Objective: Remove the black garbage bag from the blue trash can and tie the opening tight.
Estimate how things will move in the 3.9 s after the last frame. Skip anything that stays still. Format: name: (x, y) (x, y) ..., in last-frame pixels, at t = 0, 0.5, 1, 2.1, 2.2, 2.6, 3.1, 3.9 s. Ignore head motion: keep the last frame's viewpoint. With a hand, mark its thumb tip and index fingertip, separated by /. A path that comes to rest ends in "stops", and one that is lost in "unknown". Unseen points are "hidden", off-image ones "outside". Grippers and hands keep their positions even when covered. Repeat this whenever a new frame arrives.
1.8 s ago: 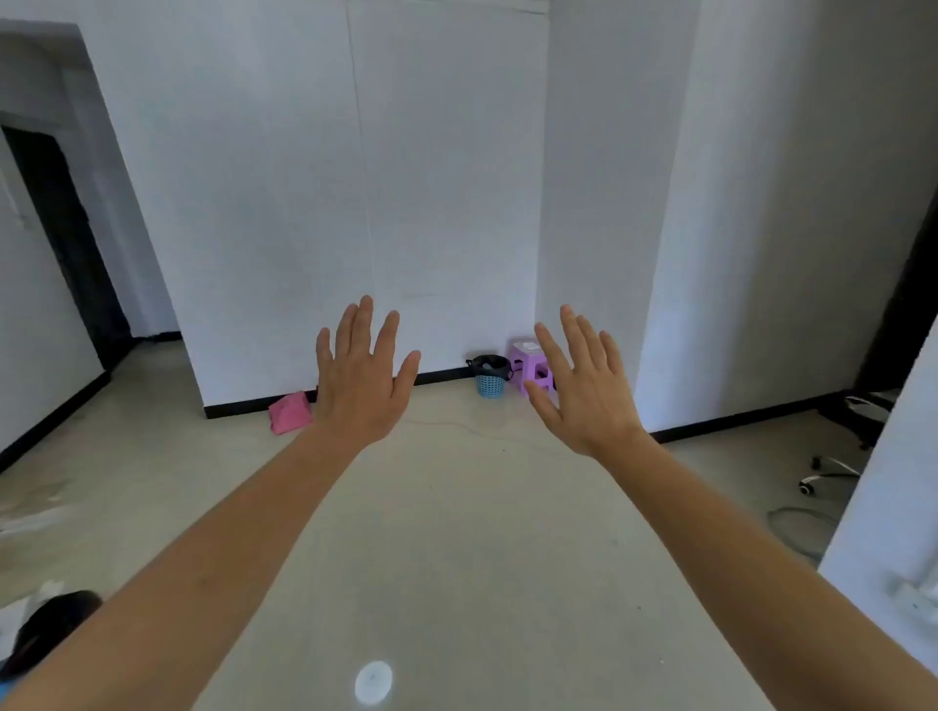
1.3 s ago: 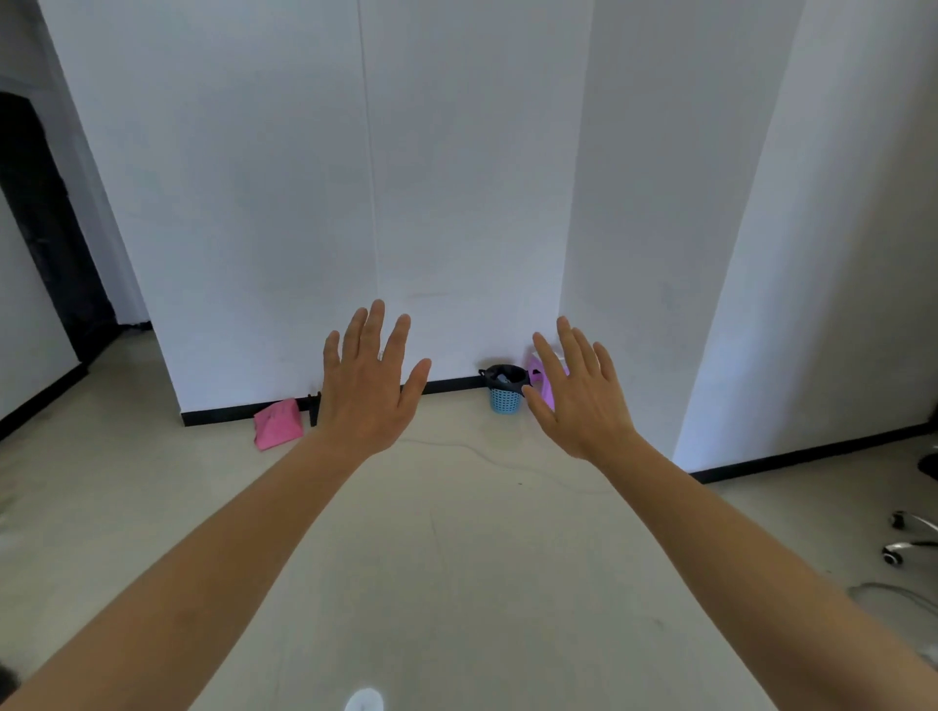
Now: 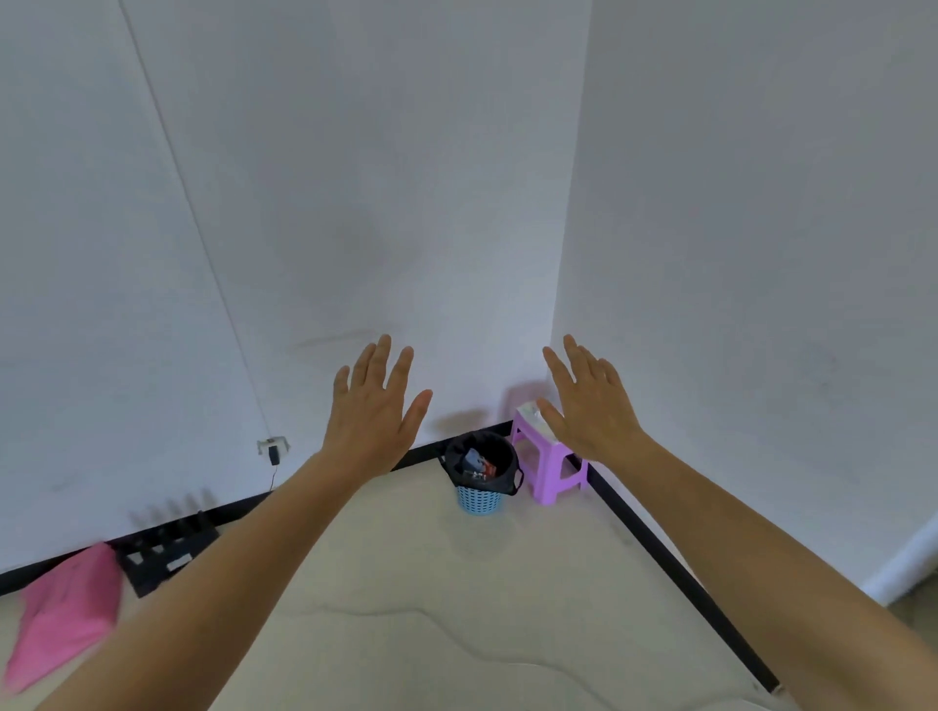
black garbage bag with trash: (481, 462) (481, 462) (481, 462) (483, 452) (483, 450) (484, 460) (483, 443) (477, 437)
left hand: (426, 389)/(405, 347) (476, 322)/(467, 303) (469, 347)/(459, 348) (456, 438)/(454, 439) (469, 440)/(467, 441) (484, 450)/(488, 449) (476, 427)/(476, 424) (454, 412)/(456, 408)
right hand: (542, 400)/(552, 350) (540, 338)/(549, 317) (524, 353)/(529, 351) (501, 474)/(505, 479) (503, 473)/(510, 478) (504, 484)/(514, 492) (504, 464)/(506, 468) (498, 473)/(496, 468)

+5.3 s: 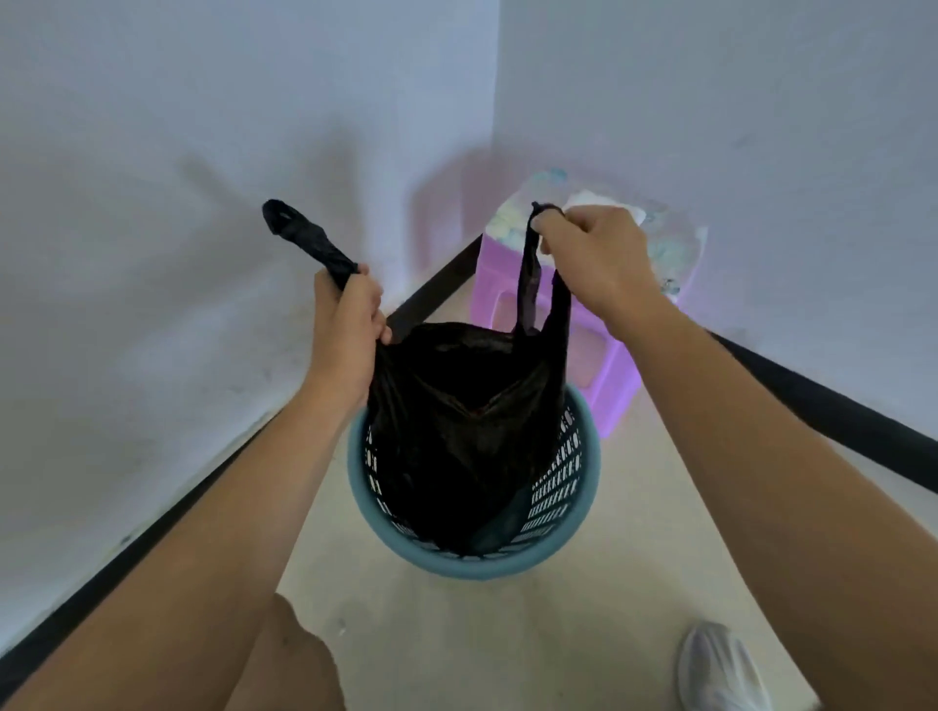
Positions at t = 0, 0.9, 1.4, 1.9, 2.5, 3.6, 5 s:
black garbage bag with trash: (466, 425) (441, 487) (449, 483) (449, 481) (445, 489) (454, 505) (439, 506)
left hand: (371, 288)/(368, 276) (341, 391)/(355, 382) (397, 361)/(386, 394) (377, 352)/(391, 389) (414, 419)/(423, 415) (442, 418)/(461, 423) (394, 412)/(398, 398)
right hand: (540, 215)/(558, 252) (451, 381)/(479, 389) (474, 405)/(497, 405) (474, 417)/(485, 437) (472, 414)/(481, 438) (528, 366)/(515, 374) (465, 452)/(431, 458)

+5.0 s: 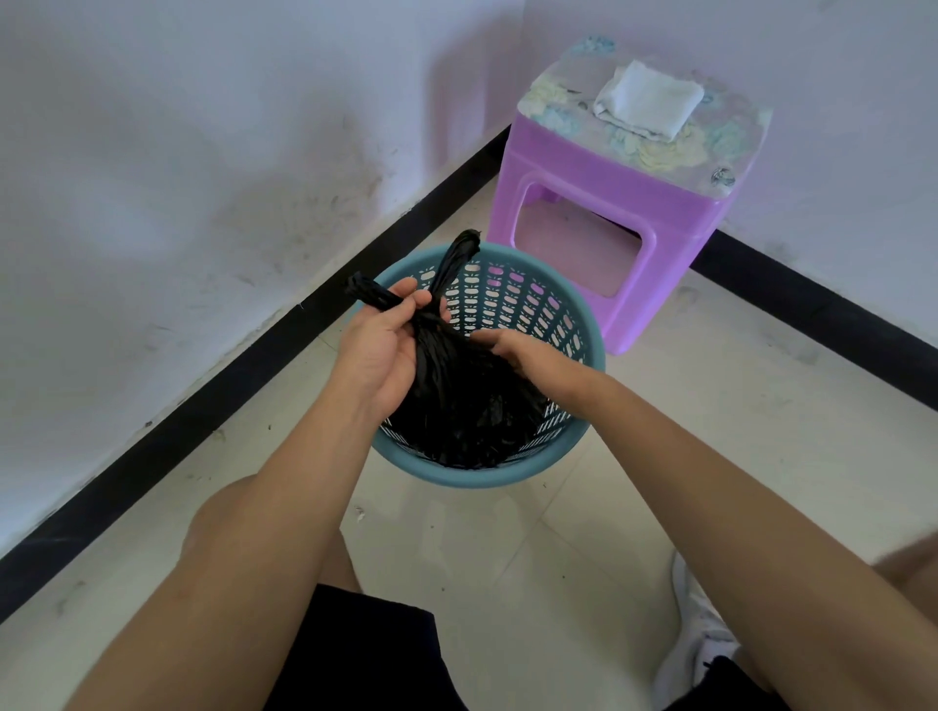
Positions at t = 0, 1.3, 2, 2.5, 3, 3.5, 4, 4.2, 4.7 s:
left hand: (417, 302)/(422, 286) (411, 262)/(449, 283) (463, 360)/(457, 343) (447, 298)/(453, 299) (462, 330)/(471, 335) (465, 324)/(476, 328) (449, 302)/(465, 313) (453, 302)/(466, 318) (458, 348)/(463, 353)
right hand: (491, 347)/(456, 351) (519, 220)/(506, 245) (521, 346)/(525, 357) (497, 312)/(498, 325) (487, 325)/(496, 334) (480, 358)/(480, 347) (490, 335)/(483, 345) (492, 333)/(484, 345) (515, 276)/(492, 284)

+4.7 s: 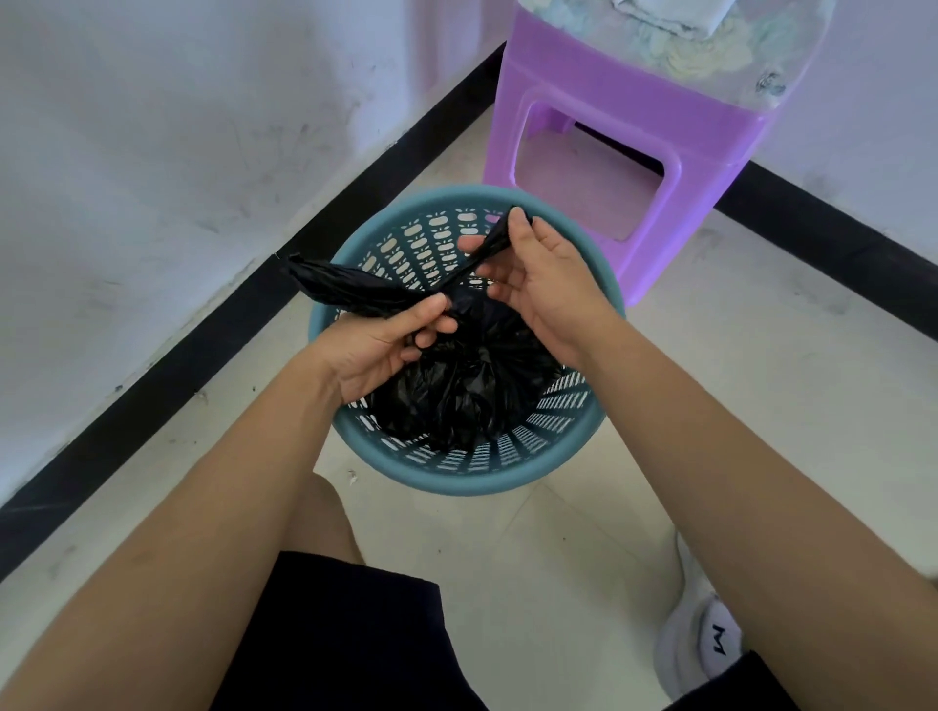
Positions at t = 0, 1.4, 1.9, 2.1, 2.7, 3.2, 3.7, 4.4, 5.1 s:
black garbage bag with trash: (465, 374) (457, 373) (460, 373) (458, 374) (460, 372) (466, 371) (465, 368) (465, 363) (479, 326)
left hand: (444, 302)/(452, 308) (453, 330)/(446, 309) (435, 291)/(442, 283) (439, 304)/(442, 281) (431, 318)/(434, 293) (438, 311)/(402, 291) (423, 282)/(428, 269) (417, 272)/(420, 262) (446, 279)/(433, 278)
right hand: (511, 214)/(484, 224) (474, 305)/(462, 291) (470, 302)/(461, 285) (469, 308)/(465, 289) (462, 335)/(462, 322) (476, 314)/(471, 288) (469, 304)/(475, 300) (500, 290)/(509, 294) (495, 253)/(505, 250)

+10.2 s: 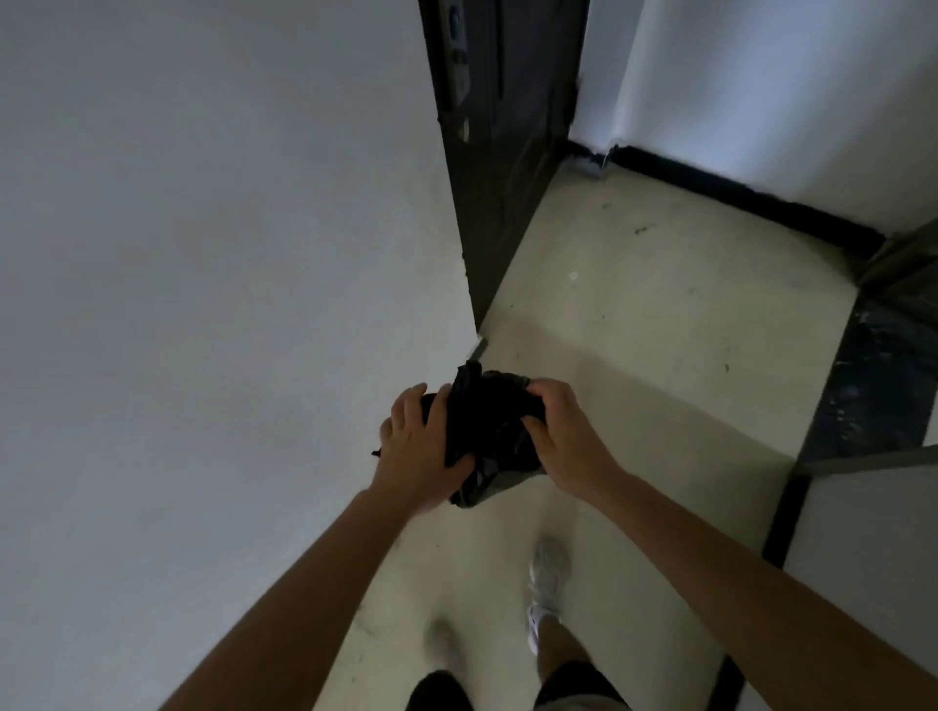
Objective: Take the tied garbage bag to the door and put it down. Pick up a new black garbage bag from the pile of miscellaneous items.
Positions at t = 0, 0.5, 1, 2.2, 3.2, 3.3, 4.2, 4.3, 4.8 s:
black garbage bag with trash: (487, 435) (486, 445) (471, 428) outside hidden hidden hidden hidden hidden
left hand: (475, 453)/(443, 386) (469, 440)/(461, 434) (449, 437)/(447, 433) outside unknown
right hand: (532, 419)/(529, 398) (501, 434)/(507, 426) (488, 427)/(486, 419) outside unknown

